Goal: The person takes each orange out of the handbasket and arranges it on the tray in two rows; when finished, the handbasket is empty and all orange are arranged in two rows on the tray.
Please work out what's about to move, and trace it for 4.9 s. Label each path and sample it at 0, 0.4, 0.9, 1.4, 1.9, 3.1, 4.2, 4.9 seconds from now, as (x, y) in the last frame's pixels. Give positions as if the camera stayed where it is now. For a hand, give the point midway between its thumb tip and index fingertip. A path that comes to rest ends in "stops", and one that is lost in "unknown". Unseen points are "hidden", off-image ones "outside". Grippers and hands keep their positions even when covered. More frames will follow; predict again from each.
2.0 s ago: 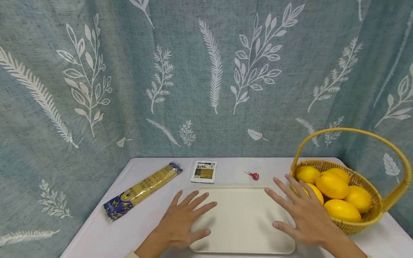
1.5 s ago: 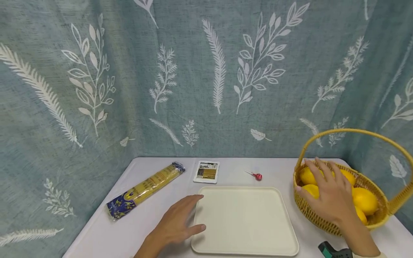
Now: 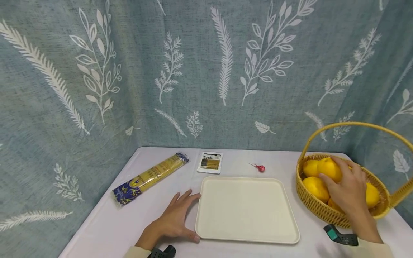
orange: (330, 169) (300, 166) (261, 167) (235, 173) (209, 182) stops
right hand: (314, 164) (286, 162) (249, 163) (226, 166) (214, 177) (209, 185) (266, 164) (300, 167)

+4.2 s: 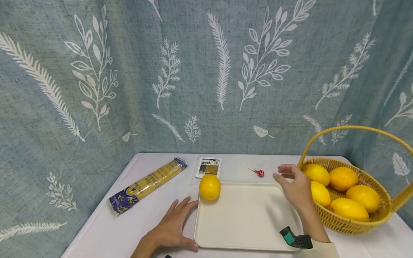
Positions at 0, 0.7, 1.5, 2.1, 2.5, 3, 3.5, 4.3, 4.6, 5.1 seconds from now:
orange: (319, 193) (319, 193) (312, 188) (315, 185) (315, 176) (293, 175) (265, 177) (244, 185) stops
right hand: (266, 169) (300, 170) (299, 178) (303, 176) (303, 166) (283, 158) (250, 167) (229, 180) stops

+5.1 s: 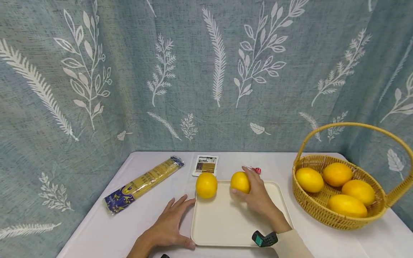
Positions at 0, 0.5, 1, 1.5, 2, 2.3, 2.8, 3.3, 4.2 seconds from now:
orange: (310, 180) (310, 180) (310, 180) (307, 181) (307, 180) (307, 180) (310, 175) (306, 167) (278, 176)
right hand: (229, 177) (245, 162) (274, 154) (292, 163) (293, 170) (293, 170) (299, 167) (294, 160) (265, 172)

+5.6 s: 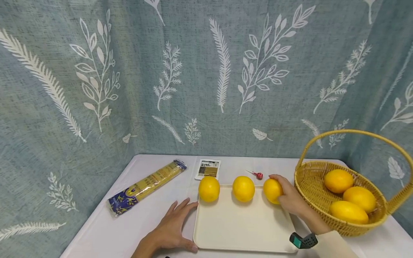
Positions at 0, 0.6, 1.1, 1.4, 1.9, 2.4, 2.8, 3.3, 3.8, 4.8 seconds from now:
orange: (348, 212) (348, 212) (348, 212) (348, 212) (348, 212) (343, 208) (333, 206) (328, 202) (324, 200) (295, 179)
right hand: (265, 185) (268, 180) (273, 172) (285, 168) (306, 181) (312, 192) (306, 191) (304, 195) (307, 193) (279, 172)

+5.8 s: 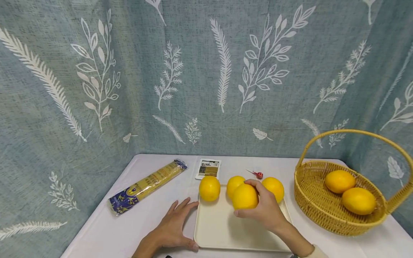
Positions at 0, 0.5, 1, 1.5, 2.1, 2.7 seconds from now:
orange: (245, 199) (225, 212) (209, 223) stops
right hand: (230, 194) (211, 208) (197, 214) (196, 212) (199, 208) (227, 194)

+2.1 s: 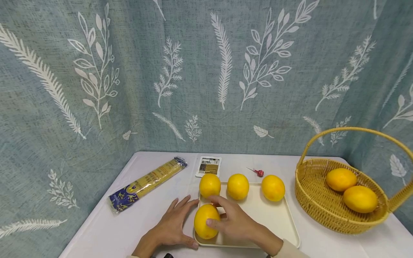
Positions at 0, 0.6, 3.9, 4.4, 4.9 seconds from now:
orange: (360, 199) (360, 199) (355, 202) (339, 190) (317, 182)
right hand: (199, 206) (227, 192) (331, 193) (320, 184) (299, 177)

